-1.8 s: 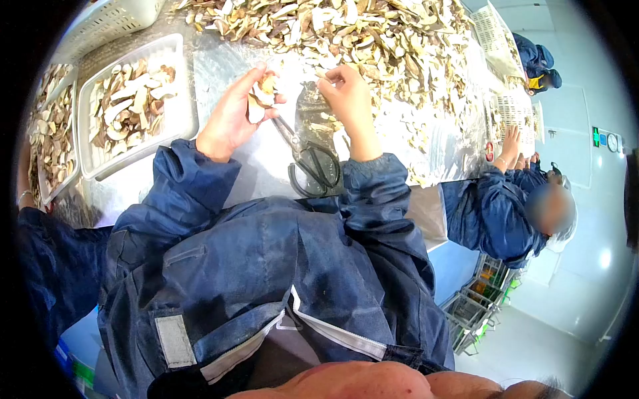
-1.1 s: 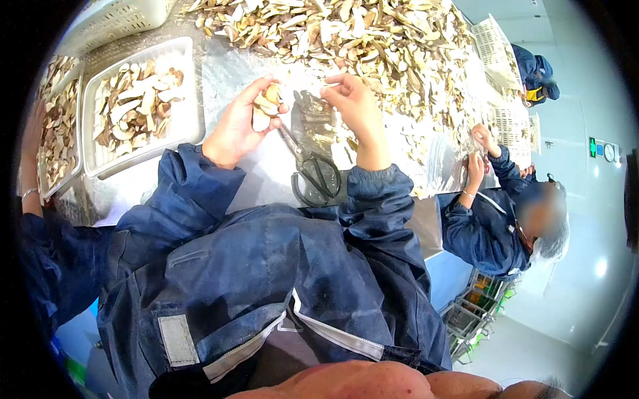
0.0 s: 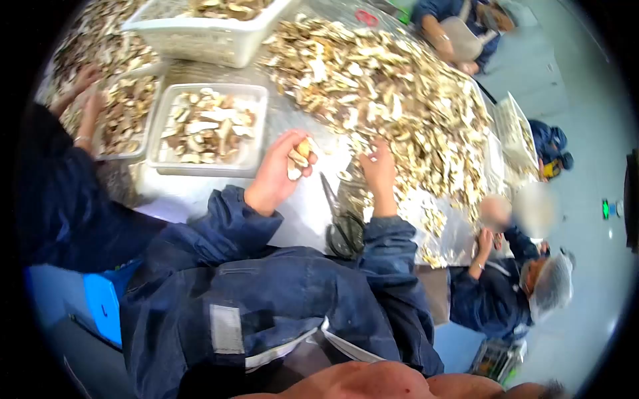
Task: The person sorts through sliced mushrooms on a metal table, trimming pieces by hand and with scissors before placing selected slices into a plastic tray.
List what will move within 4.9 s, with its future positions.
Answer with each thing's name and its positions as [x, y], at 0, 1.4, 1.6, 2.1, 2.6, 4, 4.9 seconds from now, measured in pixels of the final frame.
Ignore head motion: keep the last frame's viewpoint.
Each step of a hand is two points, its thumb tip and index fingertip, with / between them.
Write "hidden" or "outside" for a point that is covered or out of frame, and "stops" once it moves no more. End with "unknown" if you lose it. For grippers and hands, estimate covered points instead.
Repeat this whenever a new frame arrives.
black-handled metal scissors: [339, 219] [339, 222] [340, 219] [362, 223] [348, 209] [343, 217] [343, 217]
handful of mushroom slices: hidden [329, 166] [340, 145] [333, 147] [339, 164] [326, 158] [322, 160]
left hand: [298, 133]/[306, 138] [331, 172]/[332, 177] [340, 152]/[343, 155] [334, 152]/[336, 156] [342, 170]/[344, 175] [324, 146]/[333, 157] [322, 140]/[335, 153]
right hand: [361, 155]/[371, 145] [344, 228]/[354, 214] [345, 240]/[355, 222] [349, 231]/[365, 205] [346, 216]/[357, 199] [359, 156]/[365, 156] [359, 161]/[360, 162]

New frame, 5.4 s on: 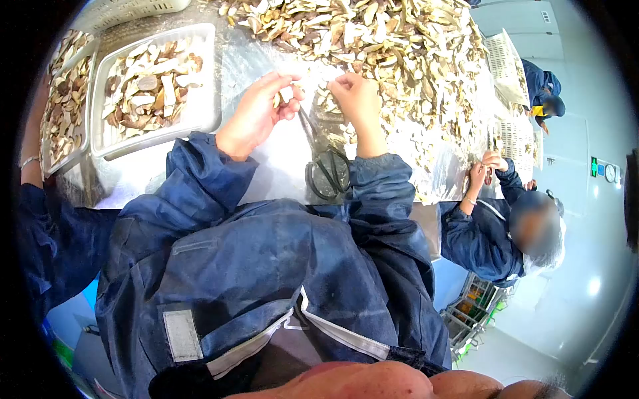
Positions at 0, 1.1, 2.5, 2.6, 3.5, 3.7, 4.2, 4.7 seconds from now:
handful of mushroom slices: [287, 96] [282, 92] [326, 117] [324, 121] [306, 101] [308, 104] [309, 103] [325, 116]
left hand: [286, 76]/[301, 78] [285, 75]/[297, 79] [331, 99]/[342, 106] [332, 107]/[340, 110] [307, 83]/[314, 83] [311, 86]/[318, 86] [313, 85]/[318, 86] [332, 97]/[342, 102]
right hand: [334, 85]/[337, 85] [340, 76]/[345, 77] [381, 119]/[390, 108] [404, 128]/[412, 117] [344, 115]/[354, 110] [343, 122]/[351, 115] [354, 120]/[365, 107] [365, 118]/[370, 105]

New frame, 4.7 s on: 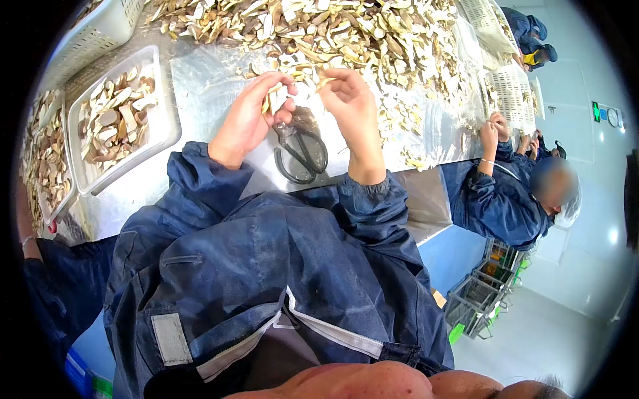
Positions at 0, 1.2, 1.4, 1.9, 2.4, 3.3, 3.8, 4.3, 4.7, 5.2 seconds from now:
handful of mushroom slices: [275, 99] [283, 101] [279, 102] [275, 103] [278, 106] [281, 113] [280, 116] [280, 116] [272, 110] [270, 104]
left hand: [277, 77]/[290, 80] [276, 75]/[294, 83] [272, 76]/[293, 89] [267, 74]/[287, 84] [272, 79]/[292, 88] [291, 87]/[301, 86] [299, 94]/[300, 89] [301, 97]/[303, 93] [282, 86]/[286, 78] [272, 74]/[282, 66]
right hand: [319, 90]/[323, 75] [317, 96]/[316, 90] [351, 80]/[356, 75] [333, 88]/[334, 87] [325, 72]/[331, 70] [312, 90]/[309, 82] [305, 96]/[308, 96] [313, 99]/[314, 103] [344, 92]/[346, 89] [327, 100]/[332, 98]

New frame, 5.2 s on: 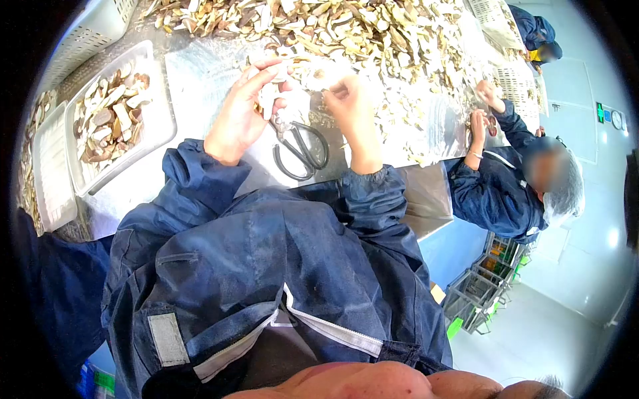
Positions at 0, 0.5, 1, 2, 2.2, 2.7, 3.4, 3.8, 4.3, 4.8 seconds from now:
handful of mushroom slices: [268, 99] [272, 96] [263, 89] [261, 92] [262, 87] [270, 93] [265, 101] [269, 103] hidden hidden
left hand: [269, 68]/[280, 59] [263, 65]/[293, 68] [250, 62]/[273, 58] [246, 63]/[276, 60] [252, 66]/[278, 62] [261, 69]/[282, 66] [281, 78]/[284, 77] [291, 88]/[291, 85] [64, 121]/[63, 116] [114, 77]/[111, 63]
right hand: [328, 94]/[333, 92] [312, 78]/[318, 68] [317, 75]/[327, 68] [265, 97]/[275, 85] [258, 99]/[268, 85] [286, 85]/[281, 77] [297, 78]/[297, 78] [305, 84]/[304, 85] [350, 88]/[343, 82] [309, 61]/[312, 58]

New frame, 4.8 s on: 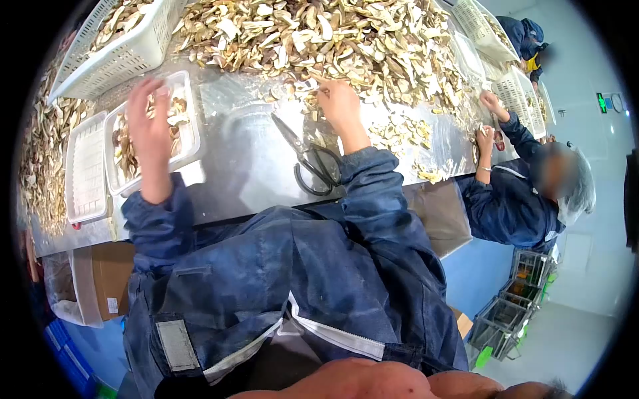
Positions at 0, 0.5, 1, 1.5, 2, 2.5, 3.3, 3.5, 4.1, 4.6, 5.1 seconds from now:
handful of mushroom slices: hidden [293, 101] [264, 110] [268, 113] [273, 106] [260, 110] [267, 113] [269, 115] [273, 116] [270, 114] [257, 112]
left hand: [164, 90]/[161, 79] [274, 101]/[284, 100] [260, 98]/[272, 96] [253, 90]/[281, 93] [250, 89]/[284, 87] [256, 97]/[268, 94] [265, 102]/[276, 99] [268, 104]/[277, 99] [274, 107]/[285, 105] [266, 100]/[279, 104] [251, 98]/[262, 96]
right hand: [321, 93]/[323, 90] [306, 98]/[305, 99] [301, 86]/[307, 86] [287, 97]/[284, 93] [281, 118]/[282, 109] [324, 109]/[328, 107] [317, 94]/[322, 96] [314, 103]/[321, 106] [306, 81]/[309, 75] [292, 99]/[298, 96] [293, 84]/[294, 82]

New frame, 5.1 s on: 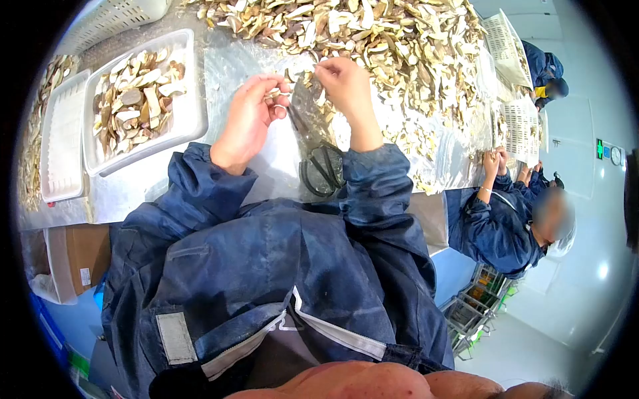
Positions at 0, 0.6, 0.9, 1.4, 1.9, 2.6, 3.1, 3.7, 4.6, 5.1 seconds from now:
handful of mushroom slices: [273, 97] [261, 88] [262, 88] [263, 91] [266, 98] [280, 106] [286, 115] [290, 117] [282, 110] [284, 111]
left hand: [269, 79]/[282, 78] [257, 74]/[266, 72] [258, 74]/[269, 70] [257, 73]/[269, 72] [264, 76]/[274, 77] [280, 83]/[292, 89] [290, 91]/[300, 100] [296, 93]/[304, 103] [286, 86]/[294, 93] [289, 87]/[297, 96]
right hand: [318, 69]/[318, 67] [322, 65]/[329, 63] [307, 60]/[311, 57] [300, 64]/[300, 62] [318, 95]/[327, 98] [321, 72]/[326, 74] [331, 114]/[334, 105] [345, 91]/[351, 89] [340, 113]/[343, 112] [346, 113]/[354, 113]

